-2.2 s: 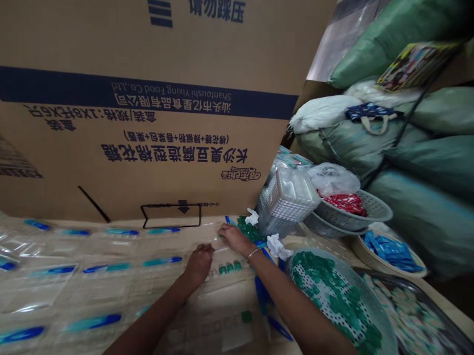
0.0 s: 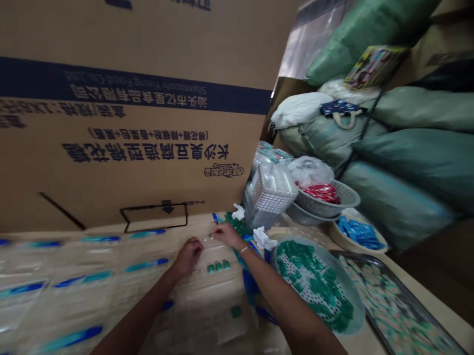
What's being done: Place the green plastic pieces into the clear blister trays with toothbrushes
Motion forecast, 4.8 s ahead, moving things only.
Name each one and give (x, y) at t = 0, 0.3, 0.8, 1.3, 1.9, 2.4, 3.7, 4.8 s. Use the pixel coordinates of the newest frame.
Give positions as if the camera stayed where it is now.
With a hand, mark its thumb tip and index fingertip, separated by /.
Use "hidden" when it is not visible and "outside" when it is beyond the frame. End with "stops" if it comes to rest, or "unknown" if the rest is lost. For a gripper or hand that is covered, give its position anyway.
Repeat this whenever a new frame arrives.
small green plastic piece: hidden hidden hidden hidden hidden (219, 267) (208, 279) (210, 243)
left hand: (197, 252)/(203, 255) (196, 253)/(203, 254) (197, 253)/(203, 255) (197, 252)/(203, 255) (207, 257)/(214, 254) (226, 271)/(221, 267) (204, 278)/(203, 280) (198, 261)/(204, 260)
right hand: (212, 236)/(211, 237) (213, 239)/(212, 241) (213, 238)/(210, 240) (235, 246)/(230, 242) (287, 255)/(288, 255) (224, 272)/(224, 268) (217, 271)/(219, 274) (269, 247)/(263, 245)

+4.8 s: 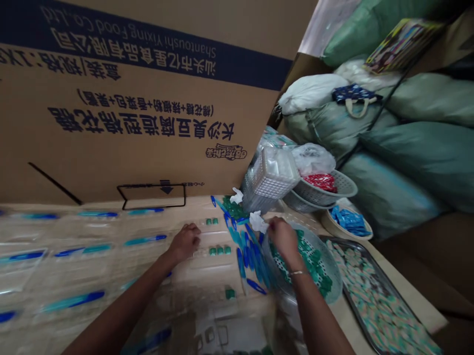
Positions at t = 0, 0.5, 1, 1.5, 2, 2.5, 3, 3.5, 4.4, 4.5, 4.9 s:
small green plastic piece: hidden (261, 239) (223, 250) (230, 257) (237, 265) (225, 271) (211, 242) (202, 222) stops
small green plastic piece: hidden hidden hidden hidden hidden hidden hidden hidden (230, 255) (213, 256) (197, 247)
left hand: (195, 239)/(201, 238) (226, 250)/(229, 243) (221, 249)/(219, 249) (307, 263)/(315, 242) (241, 269)/(237, 263) (231, 270)/(226, 266) (188, 238)/(194, 237) (199, 241)/(201, 224) (233, 264)/(230, 257) (220, 264)/(216, 262) (199, 246)/(201, 247)
right hand: (263, 229)/(258, 226) (261, 244)/(261, 239) (228, 256)/(223, 251) (264, 273)/(264, 268) (235, 268)/(239, 272) (227, 267)/(230, 270) (204, 224)/(200, 225) (280, 230)/(278, 230) (232, 251)/(232, 251) (219, 257)/(218, 257) (204, 250)/(197, 247)

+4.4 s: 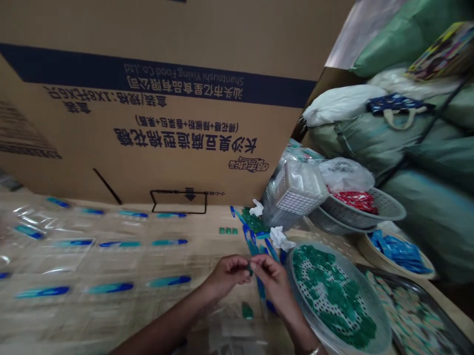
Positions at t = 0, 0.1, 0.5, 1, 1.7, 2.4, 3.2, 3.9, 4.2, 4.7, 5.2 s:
small green plastic piece: (250, 267) (233, 266) (219, 255) (216, 232) (215, 233) (213, 231) stops
left hand: (252, 278)/(249, 271) (239, 275)/(234, 274) (219, 253)/(220, 256) (206, 242)/(212, 242) (203, 233)/(213, 230) (204, 233)/(213, 231) (216, 242)/(219, 228) (234, 290)/(239, 287) (235, 294)/(239, 294) (240, 296)/(243, 294) (237, 290)/(236, 287)
right hand: (251, 264)/(251, 265) (237, 268)/(236, 268) (223, 259)/(216, 255) (216, 235)/(212, 231) (218, 233)/(215, 232) (217, 232)/(213, 230) (304, 264)/(297, 259) (308, 265)/(301, 258) (308, 267)/(300, 259) (315, 266)/(309, 263) (298, 267)/(293, 266)

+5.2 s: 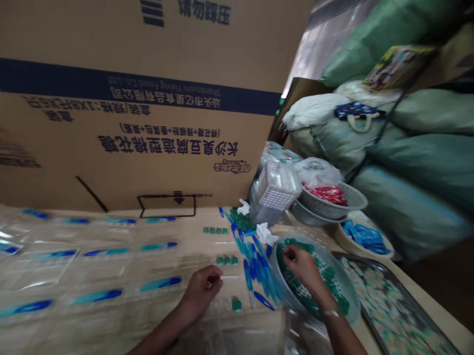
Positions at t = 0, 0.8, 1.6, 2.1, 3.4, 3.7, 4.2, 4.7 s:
small green plastic piece: hidden (209, 258) (200, 228) stops
small green plastic piece: hidden hidden hidden hidden (219, 301) (212, 264) stops
left hand: (226, 280)/(226, 278) (208, 260)/(206, 256) (194, 249)/(200, 244) outside (202, 308)/(209, 296) (201, 290)/(207, 288) (211, 266)/(219, 265) (211, 257)/(215, 261)
right hand: (282, 256)/(278, 255) (209, 264)/(209, 257) (229, 234)/(223, 229) (303, 283)/(300, 284) (219, 294)/(218, 294) (217, 264)/(213, 266) (263, 262)/(259, 261) (288, 262)/(287, 259)

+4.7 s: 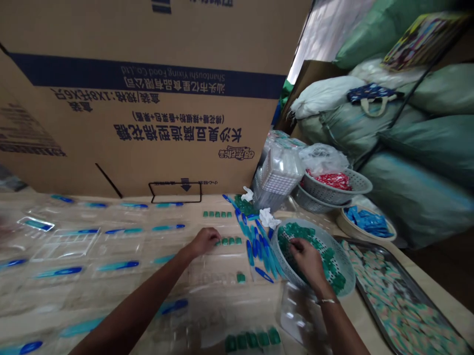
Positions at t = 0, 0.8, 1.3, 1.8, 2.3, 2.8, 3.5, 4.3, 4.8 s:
small green plastic piece: hidden (228, 253) (216, 271) (217, 270) (211, 256) (207, 241) stops
left hand: (215, 239)/(219, 242) (229, 255)/(228, 258) (222, 273)/(216, 276) (216, 266)/(217, 267) (210, 253)/(208, 256) (200, 245)/(209, 242) (204, 237)/(211, 240) (219, 285)/(224, 275) (211, 281)/(221, 278)
right hand: (287, 244)/(286, 241) (229, 254)/(228, 253) (217, 267)/(221, 269) (219, 269)/(221, 265) (214, 256)/(212, 254) (212, 244)/(207, 244) (302, 256)/(294, 253) (241, 278)/(237, 277) (238, 281)/(234, 284)

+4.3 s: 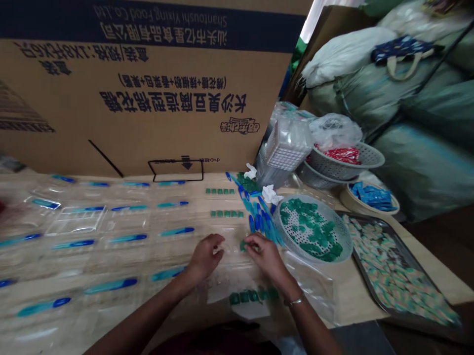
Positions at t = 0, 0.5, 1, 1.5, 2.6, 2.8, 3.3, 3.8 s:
small green plastic piece: (243, 245) (238, 247) (239, 246) (236, 250) (231, 249) (231, 244) (232, 250) (238, 267)
left hand: (223, 255)/(227, 246) (216, 251)/(225, 249) (219, 252)/(226, 249) (237, 250)/(235, 250) (228, 249)/(236, 251) (227, 248)/(235, 249) (234, 250)/(230, 252) (234, 270)/(235, 271)
right hand: (244, 249)/(240, 248) (241, 251)/(237, 254) (244, 250)/(242, 250) (237, 252)/(236, 248) (235, 250)/(230, 245) (234, 250)/(230, 244) (235, 251)/(235, 249) (240, 270)/(234, 264)

